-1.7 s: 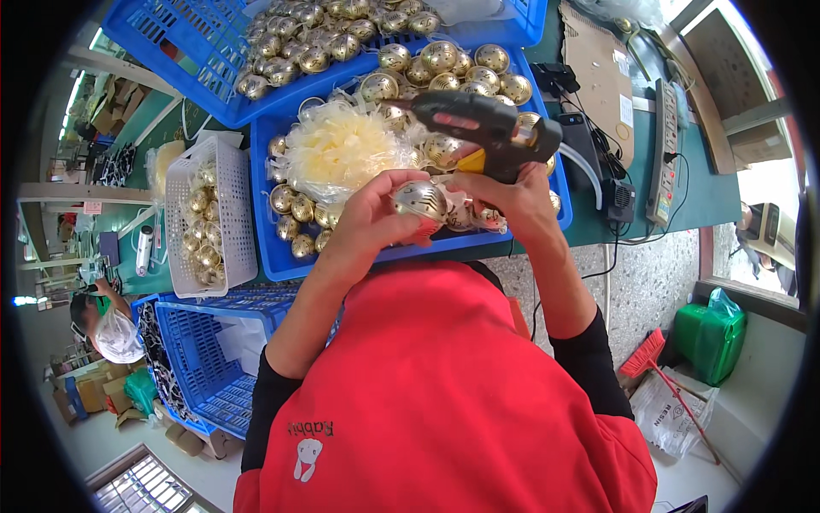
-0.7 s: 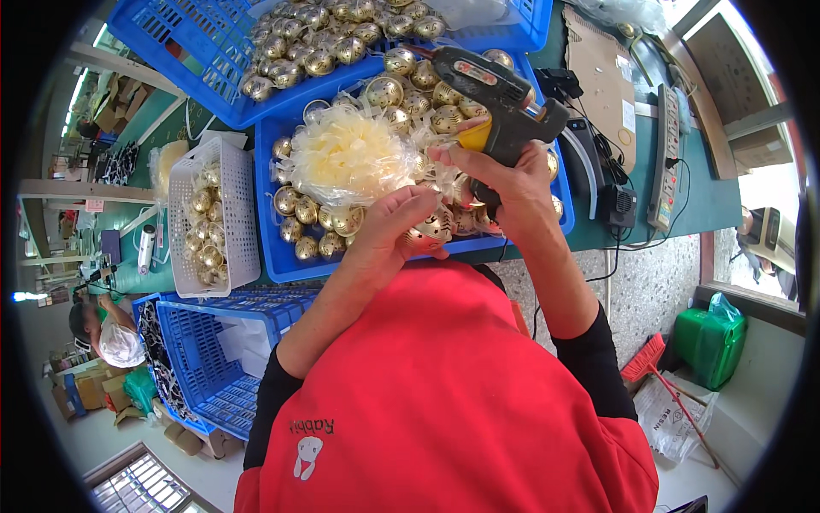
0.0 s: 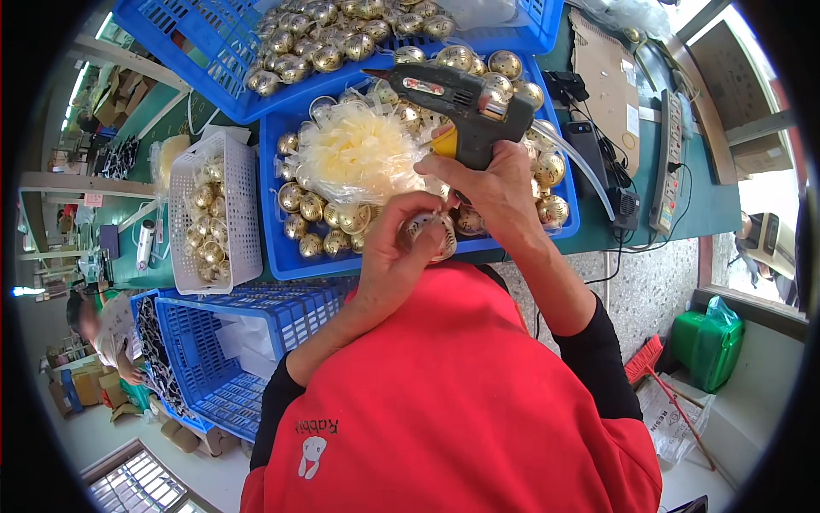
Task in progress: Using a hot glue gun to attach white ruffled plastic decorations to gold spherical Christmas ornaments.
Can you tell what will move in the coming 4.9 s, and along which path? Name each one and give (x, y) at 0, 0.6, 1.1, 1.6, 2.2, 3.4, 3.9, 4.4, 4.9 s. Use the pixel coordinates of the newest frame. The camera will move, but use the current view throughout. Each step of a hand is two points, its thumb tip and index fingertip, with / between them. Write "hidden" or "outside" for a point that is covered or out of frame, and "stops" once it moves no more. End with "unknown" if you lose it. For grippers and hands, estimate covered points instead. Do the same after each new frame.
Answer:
black hot glue gun: (468, 103) (502, 181) (482, 196) (483, 191) (476, 192) (529, 130) (597, 129) (502, 152) (556, 132)
gold ball ornament: (428, 236) (397, 220) (389, 218) (385, 219) (382, 221) (427, 248) (426, 224) (428, 237) (419, 215)
sheer white ribbon bow: (449, 197) (457, 226) (439, 236) (442, 232) (444, 231) (475, 211) (532, 178) (450, 197) (483, 189)
left hand: (437, 227)/(437, 202) (381, 220)/(399, 167) (377, 224)/(386, 155) unknown
right hand: (431, 166)/(438, 144) (483, 219)/(479, 187) (473, 243)/(466, 211) (472, 236)/(478, 226) (469, 235)/(473, 226) (510, 190)/(504, 174) (556, 178)/(552, 150) (467, 208)/(473, 171) (506, 174)/(516, 145)

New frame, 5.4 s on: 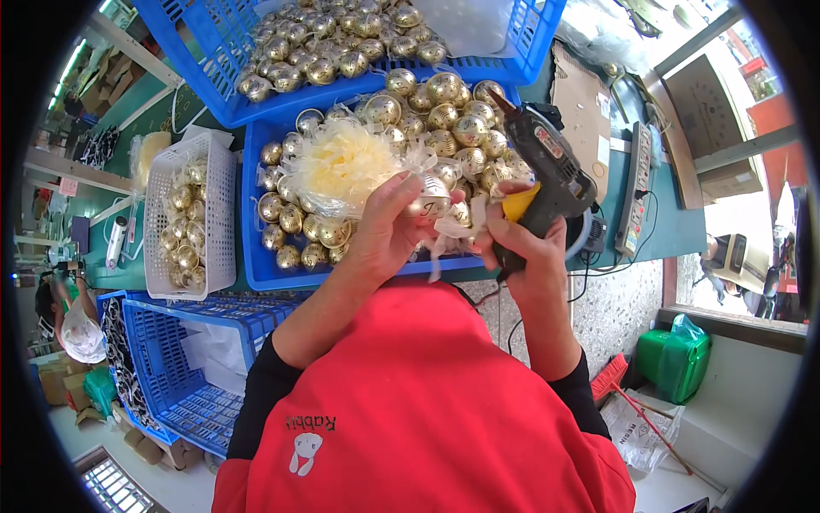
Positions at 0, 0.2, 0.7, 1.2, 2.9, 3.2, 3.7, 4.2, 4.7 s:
black hot glue gun: (548, 167) (559, 156) (553, 156) (573, 137) (523, 171) (523, 161) (500, 162) (491, 166) (519, 170)
gold ball ornament: (427, 201) (406, 199) (437, 221) (422, 200) (420, 211) (430, 215) (429, 221) (427, 221) (422, 219)
sheer white ribbon bow: (455, 233) (445, 245) (477, 219) (495, 189) (443, 200) (455, 199) (449, 207) stops
left hand: (411, 172)/(433, 168) (387, 176)/(420, 171) (425, 206)/(457, 191) (439, 204)/(435, 166) (435, 209)/(423, 162) (446, 230)/(428, 171) (446, 234)/(424, 184) (451, 236)/(429, 192) (444, 229)/(422, 197)
right hand: (503, 217)/(503, 181) (509, 201)/(514, 170) (506, 193)/(509, 172) (520, 181)/(534, 155) (468, 209)/(483, 188) (476, 200)/(492, 173) (459, 206)/(477, 173) (451, 213)/(468, 180) (468, 212)/(487, 184)

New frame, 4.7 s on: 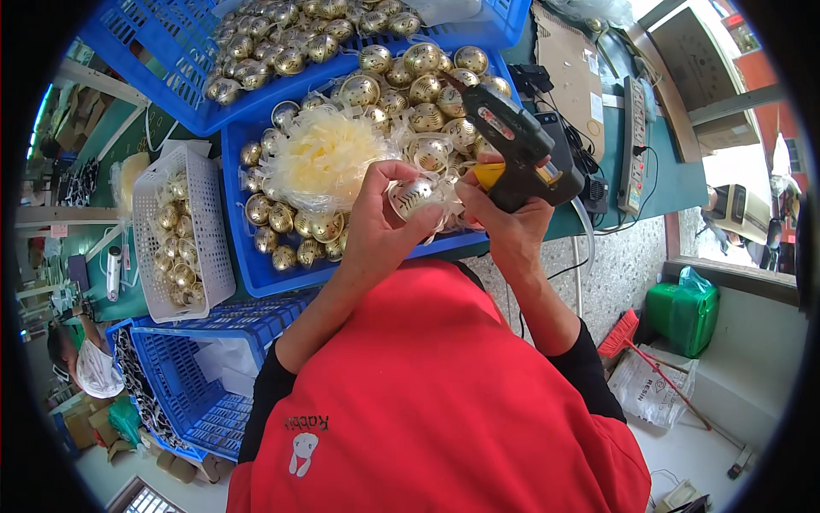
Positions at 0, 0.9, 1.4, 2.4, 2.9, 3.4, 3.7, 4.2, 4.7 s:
black hot glue gun: (515, 139) (496, 157) (488, 159) (504, 174) (482, 180) (527, 152) (467, 160) (472, 160) (544, 151)
gold ball ornament: (416, 201) (426, 214) (426, 221) (395, 194) (392, 192) (393, 189) (403, 202) (413, 209) (391, 199)
sheer white ribbon bow: (445, 192) (437, 195) (435, 203) (403, 175) (401, 167) (404, 164) (420, 181) (428, 191) (406, 174)
left hand: (441, 210)/(414, 178) (412, 179)/(422, 186) (414, 189)/(417, 187) (348, 144)/(388, 155) (346, 144)/(387, 152) (347, 148)/(390, 154) (378, 168)/(401, 168) (399, 180)/(405, 177) (356, 177)/(388, 165)
right hand: (464, 189)/(481, 156) (455, 201)/(471, 169) (453, 205)/(466, 172) (480, 219)/(483, 198) (465, 223)/(466, 205) (480, 209)/(491, 176) (441, 201)/(451, 176) (445, 206)/(456, 171) (494, 205)/(502, 173)

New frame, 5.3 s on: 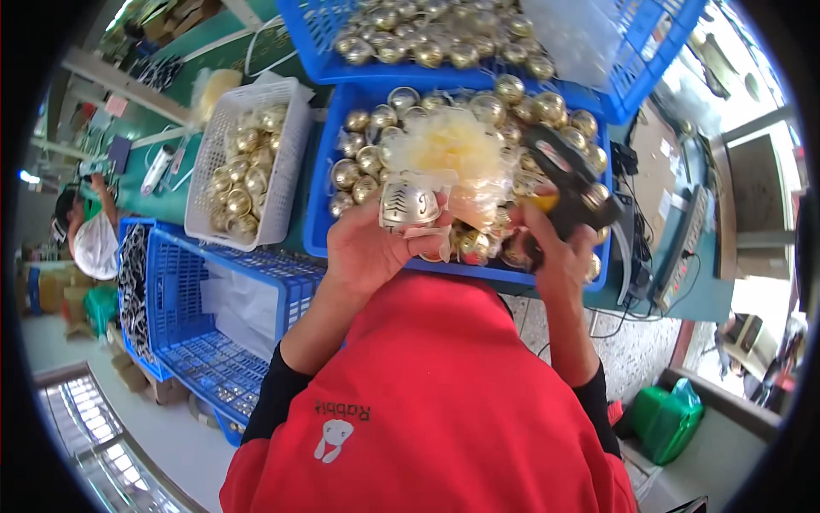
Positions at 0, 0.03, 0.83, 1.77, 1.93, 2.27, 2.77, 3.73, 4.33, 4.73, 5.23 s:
black hot glue gun: (568, 180) (563, 177) (605, 189) (608, 187) (611, 193) (599, 189) (579, 180) (613, 180) (609, 167) (616, 161) (603, 147)
gold ball ornament: (411, 204) (415, 204) (327, 180) hidden hidden hidden hidden hidden hidden hidden hidden
gold ball ornament: hidden hidden hidden hidden hidden (397, 225) (455, 224) (497, 247) (501, 257) (499, 262) (518, 258)
sheer white ribbon bow: (433, 186) (438, 186) (338, 161) hidden hidden hidden hidden hidden hidden hidden hidden
sheer white ribbon bow: hidden hidden hidden hidden hidden hidden hidden (531, 233) (535, 233) (536, 224) (538, 205)
left hand: (378, 200)/(425, 179) (379, 198)/(432, 180) (327, 181)/(323, 159) (395, 218)/(388, 199) (415, 230)/(407, 207) (409, 232)/(406, 198) (450, 218)/(470, 191) (498, 214)/(511, 214) (520, 248)/(514, 233) (519, 254)/(514, 239) (527, 261)/(540, 231)
right hand: (532, 210)/(538, 189) (525, 207)/(532, 187) (554, 219)/(572, 191) (580, 206)/(592, 197) (580, 214)/(595, 200) (570, 214)/(584, 195) (544, 217)/(552, 189) (568, 209)/(576, 189) (565, 196)/(570, 184) (574, 188)/(575, 174) (561, 176)/(562, 163)

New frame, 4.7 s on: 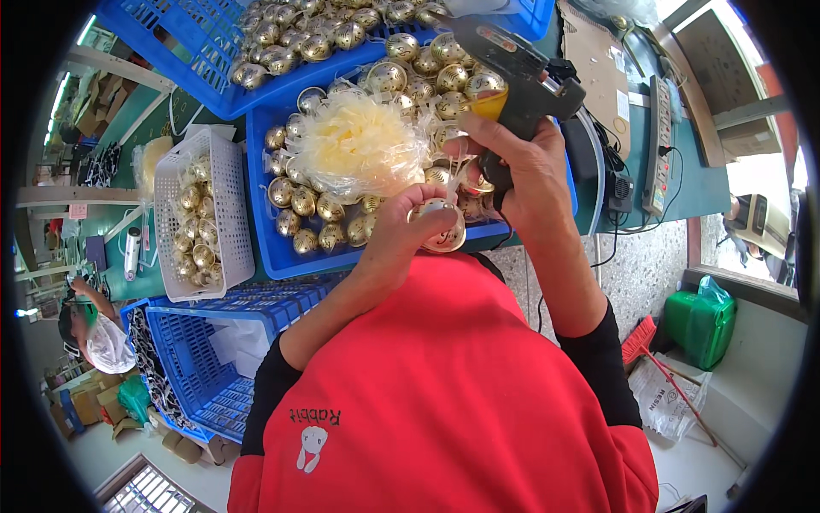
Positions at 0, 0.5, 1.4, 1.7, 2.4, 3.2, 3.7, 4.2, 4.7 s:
black hot glue gun: (515, 71) (493, 62) (522, 189) (514, 196) (516, 199) (519, 203) (516, 206) (519, 209) (516, 218)
gold ball ornament: (437, 226) (447, 216) (419, 199) (413, 199) (417, 201) (420, 204) (420, 207) (423, 212) (427, 224)
sheer white ribbon bow: (456, 173) (444, 153) hidden hidden hidden hidden hidden hidden hidden
left hand: (452, 211)/(449, 196) (456, 217)/(462, 179) (445, 221)/(426, 143) (445, 223)/(423, 144) (446, 224)/(423, 145) (448, 231)/(425, 148) (446, 230)/(425, 148) (442, 232)/(415, 148) (446, 244)/(424, 150)
right hand: (473, 119)/(476, 104) (454, 112)/(457, 99) (508, 231)/(502, 197) (500, 237)/(495, 210) (501, 240)/(500, 223) (504, 243)/(506, 235) (503, 247)/(505, 237) (505, 248)/(508, 238) (510, 255)/(515, 239)

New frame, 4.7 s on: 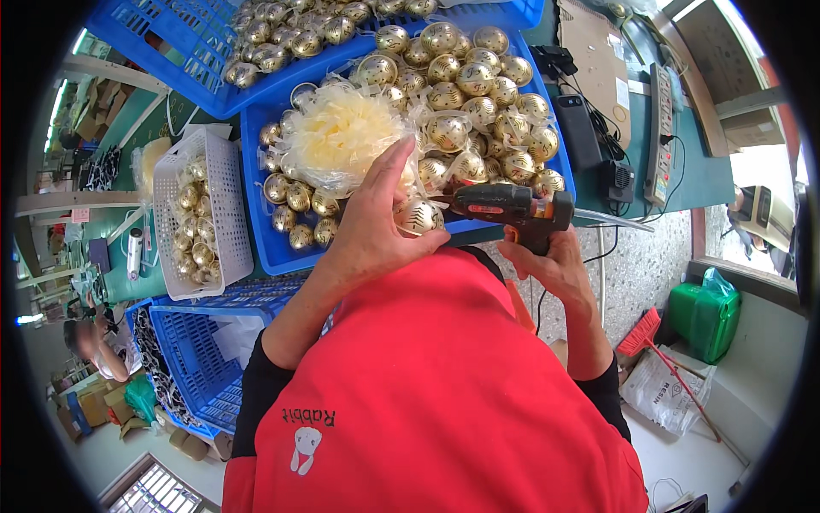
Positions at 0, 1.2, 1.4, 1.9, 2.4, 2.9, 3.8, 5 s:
black hot glue gun: (510, 209) (579, 199) (581, 202) (577, 167) (527, 133) (593, 125) (501, 154) (500, 170)
gold ball ornament: (416, 217) (449, 208) (455, 190) (461, 198) (459, 228) (443, 207) (449, 225) (440, 229)
sheer white ribbon bow: hidden hidden hidden hidden (456, 186) (506, 160) (451, 209) (445, 203)
left hand: (437, 236)/(412, 142) (463, 224)/(450, 188) (466, 204)/(455, 175) (468, 218)/(461, 169) (467, 254)/(464, 194) (441, 209)/(443, 184) (446, 207)/(458, 191) (428, 185)/(455, 193)
right hand: (504, 247)/(509, 230) (558, 232)/(557, 217) (564, 230)/(563, 218) (546, 196)/(546, 183) (483, 174)/(502, 153) (533, 182)/(552, 146) (480, 201)/(487, 167) (464, 210)/(475, 183)

